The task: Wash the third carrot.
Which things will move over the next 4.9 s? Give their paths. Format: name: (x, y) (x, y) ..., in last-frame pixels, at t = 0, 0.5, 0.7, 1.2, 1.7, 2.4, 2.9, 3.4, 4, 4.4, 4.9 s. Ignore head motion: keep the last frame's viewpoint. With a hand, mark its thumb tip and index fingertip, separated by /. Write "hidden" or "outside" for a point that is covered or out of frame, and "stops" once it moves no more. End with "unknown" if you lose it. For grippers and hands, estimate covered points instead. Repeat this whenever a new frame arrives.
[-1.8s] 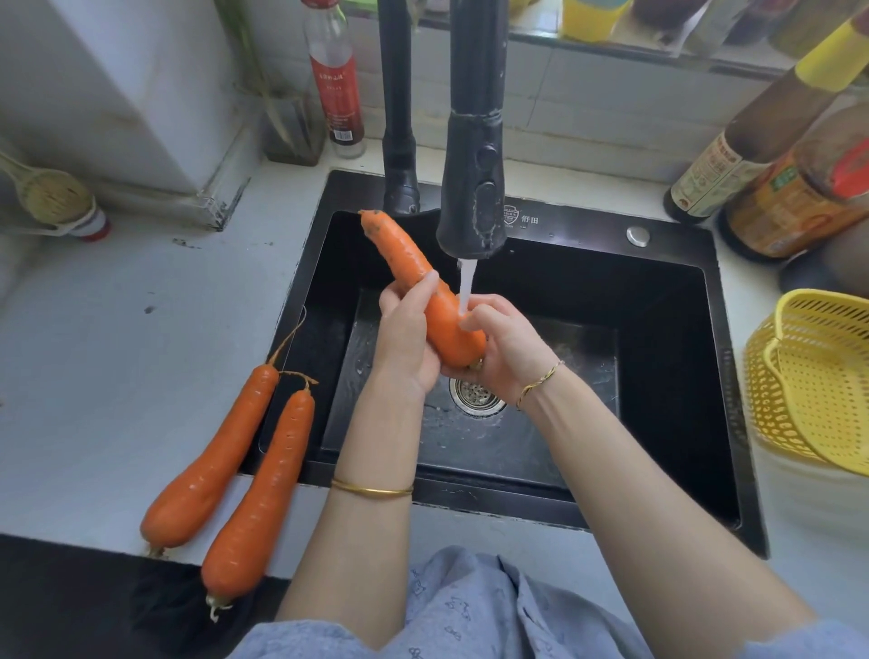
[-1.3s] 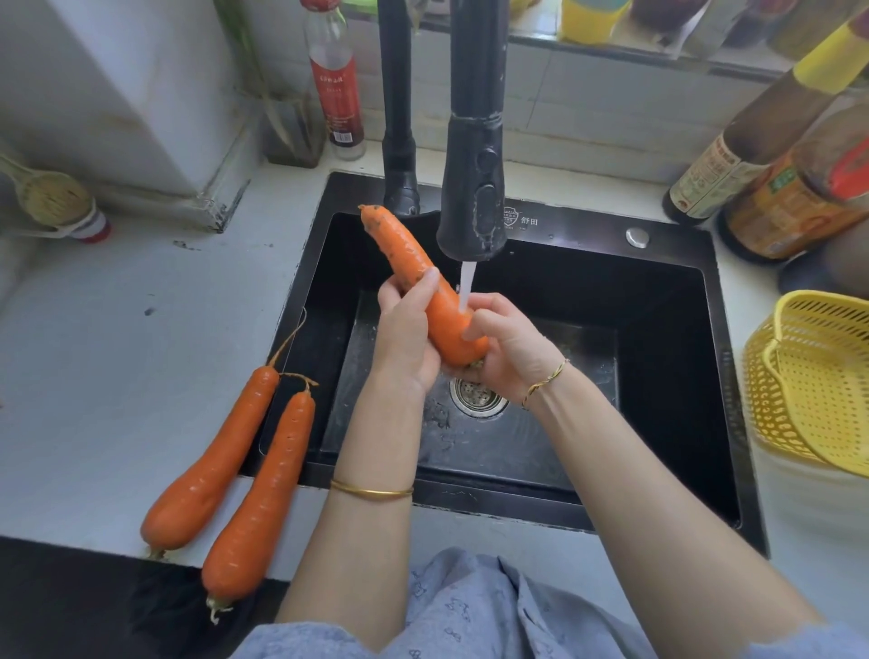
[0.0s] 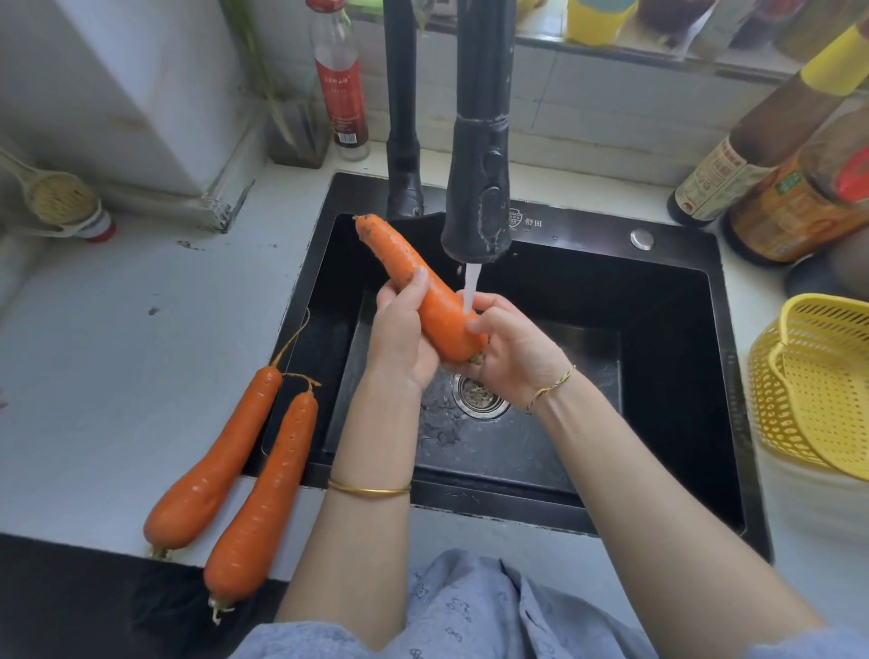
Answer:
orange carrot: (424, 288) (435, 285) (435, 284) (437, 287) (439, 290) (446, 288) (444, 290) (438, 285) (435, 291) (439, 291) (444, 290)
left hand: (424, 268)/(419, 266) (438, 275)/(442, 265) (440, 275)/(444, 262) (440, 280)/(448, 268) (441, 284)/(448, 273) (439, 285)/(450, 280) (435, 294)/(445, 280) (428, 290)/(437, 276) (434, 287)/(441, 284) (434, 287)/(446, 284) (441, 291)/(451, 282)
right hand: (469, 335)/(447, 300) (455, 321)/(449, 309) (457, 321)/(447, 309) (461, 317)/(448, 312) (461, 313)/(448, 311) (468, 330)/(456, 320) (462, 319)/(457, 309) (461, 322)/(453, 310) (456, 327)/(448, 303) (461, 310)/(463, 308) (459, 313)/(462, 318)

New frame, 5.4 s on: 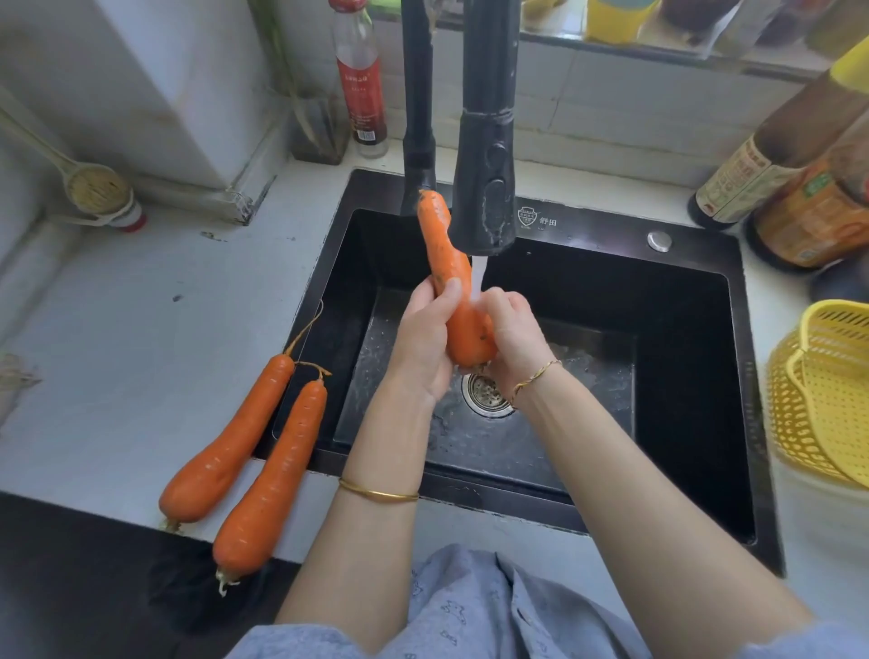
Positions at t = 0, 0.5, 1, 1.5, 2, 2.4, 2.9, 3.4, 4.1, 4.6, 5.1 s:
orange carrot: (455, 280) (450, 283) (458, 279) (448, 276) (449, 277) (435, 273) (436, 272) (432, 269) (449, 273) stops
left hand: (454, 281)/(462, 272) (446, 283)/(454, 275) (459, 283)/(472, 273) (437, 279)/(452, 270) (442, 279)/(451, 271) (435, 275)/(434, 266) (439, 275)/(434, 265) (436, 270)/(430, 261) (444, 280)/(456, 265) (445, 276)/(453, 262) (449, 280)/(464, 265)
right hand: (470, 302)/(474, 316) (461, 317)/(462, 325) (465, 299)/(456, 308) (465, 313)/(456, 314) (464, 305)/(468, 310) (465, 325)/(451, 297) (465, 311)/(458, 302) (461, 322)/(451, 298) (471, 321)/(463, 309) (470, 319)/(472, 307) (470, 318)/(477, 305)

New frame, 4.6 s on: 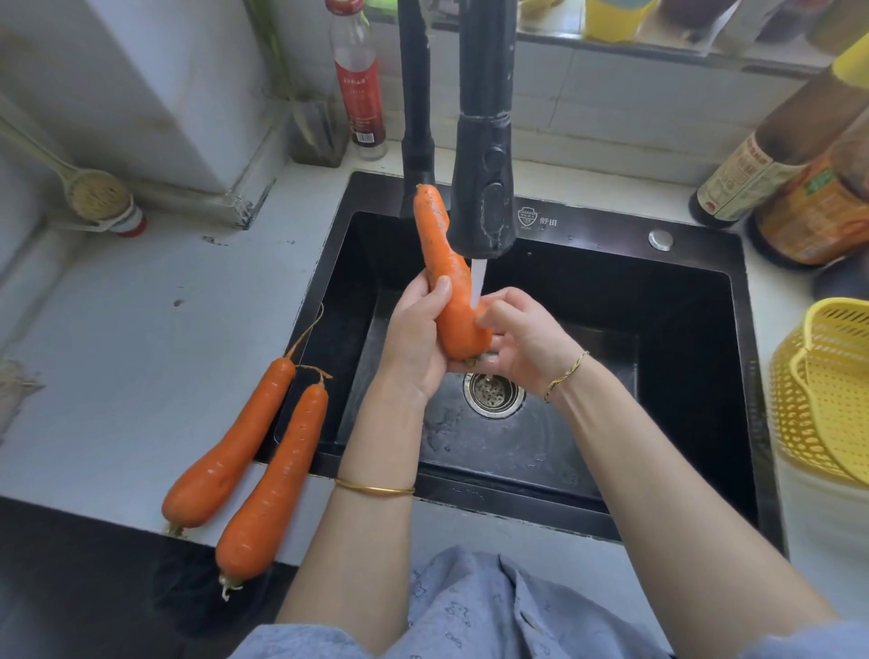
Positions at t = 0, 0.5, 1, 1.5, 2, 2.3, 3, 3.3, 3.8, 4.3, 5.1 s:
orange carrot: (449, 274) (453, 275) (423, 283) (445, 277) (456, 273) (460, 272) (459, 272) (455, 269) (457, 278) (461, 287) (467, 303)
left hand: (445, 278)/(452, 264) (449, 282)/(464, 267) (416, 268)/(438, 268) (419, 271)/(451, 273) (433, 261)/(461, 267) (439, 263)/(470, 267) (437, 259)/(456, 258) (433, 256)/(454, 260) (456, 292)/(475, 270) (464, 307)/(480, 290) (459, 274)/(463, 293)
right hand: (471, 321)/(473, 309) (471, 320)/(477, 307) (480, 303)/(464, 325) (457, 312)/(472, 314) (466, 307)/(479, 311) (473, 314)/(481, 309) (472, 314)/(470, 309) (470, 318)/(464, 307) (502, 327)/(493, 338) (492, 285)/(467, 308) (501, 302)/(482, 334)

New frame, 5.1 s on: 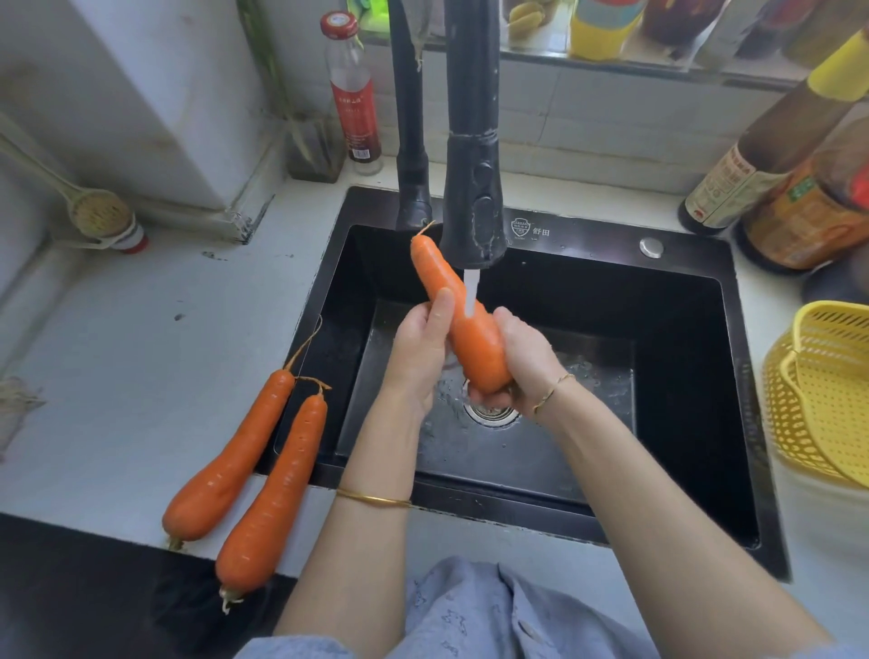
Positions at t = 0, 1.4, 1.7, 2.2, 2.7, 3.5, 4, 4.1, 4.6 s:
left hand: (454, 284)/(458, 303) (471, 314)/(466, 299) (464, 330)/(473, 301) (464, 320)/(473, 296) (473, 317)/(475, 292) (473, 325)/(477, 292) (465, 335)/(477, 293) (466, 330)/(475, 294) (463, 341)/(474, 293)

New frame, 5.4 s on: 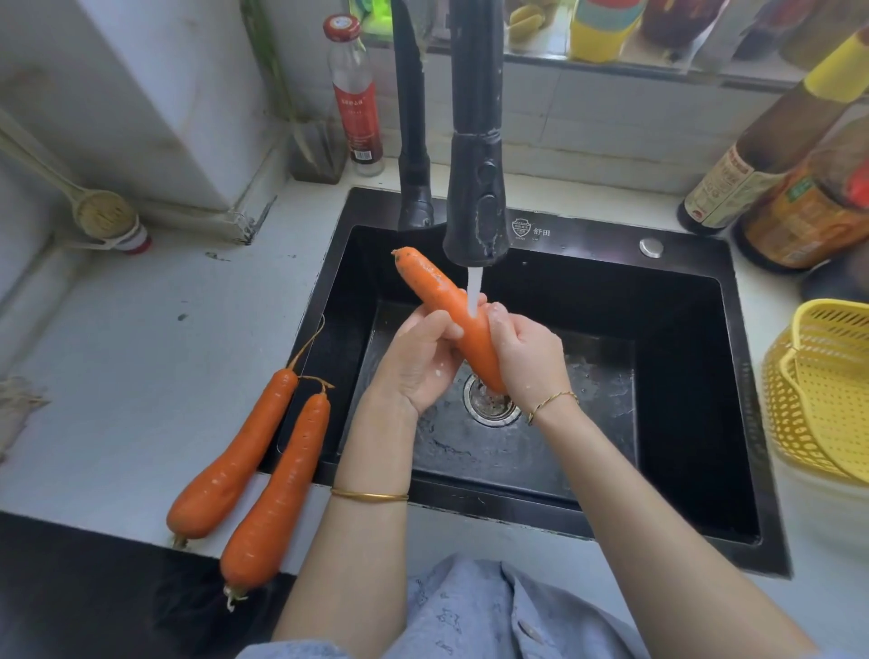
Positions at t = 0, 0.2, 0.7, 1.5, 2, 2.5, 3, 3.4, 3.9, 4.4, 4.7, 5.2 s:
orange carrot: (459, 315) (459, 316) (459, 318) (485, 321) (474, 326) (476, 326) (473, 327) (469, 327) (464, 319) (465, 320) (469, 321) (479, 322)
left hand: (460, 334)/(470, 301) (462, 325)/(471, 301) (465, 332)/(473, 299) (448, 310)/(440, 296) (458, 313)/(472, 314) (462, 320)/(479, 306) (470, 317)/(482, 301) (469, 315)/(480, 294) (465, 322)/(483, 295) (466, 319)/(481, 289) (463, 311)/(481, 291) (471, 309)/(486, 285)
right hand: (498, 298)/(486, 348) (498, 297)/(485, 342) (496, 300)/(491, 350) (506, 306)/(474, 343) (497, 307)/(458, 348) (493, 310)/(467, 347) (491, 307)/(469, 344) (490, 301)/(470, 337) (491, 297)/(494, 347) (492, 299)/(486, 344) (497, 300)/(482, 341) (493, 319)/(469, 340)

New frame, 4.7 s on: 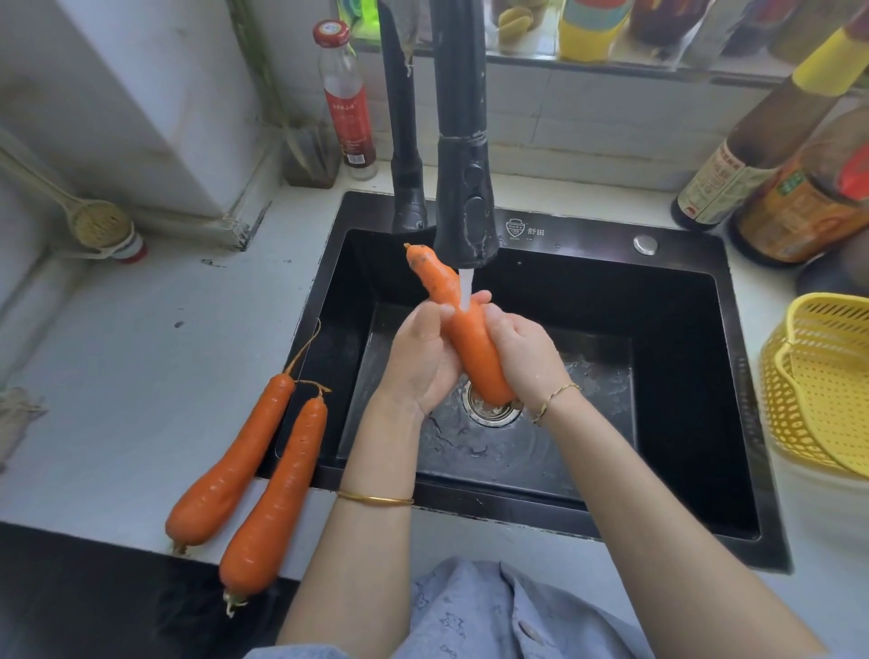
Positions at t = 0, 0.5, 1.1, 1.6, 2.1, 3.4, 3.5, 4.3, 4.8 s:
orange carrot: (463, 322) (473, 323) (470, 321) (468, 323) (469, 326) (460, 336) (460, 339) (472, 340) (469, 342)
left hand: (456, 313)/(475, 292) (465, 310)/(479, 286) (464, 310)/(481, 284) (466, 307)/(480, 283) (463, 308)/(478, 283) (461, 316)/(464, 302) (466, 319)/(465, 306) (474, 317)/(472, 306) (457, 309)/(470, 305)
right hand: (490, 301)/(476, 342) (487, 319)/(463, 341) (471, 334)/(453, 342) (472, 345)/(446, 344) (472, 321)/(443, 331) (495, 324)/(486, 336) (484, 302)/(485, 339) (480, 301)/(462, 333) (476, 293)/(457, 316)

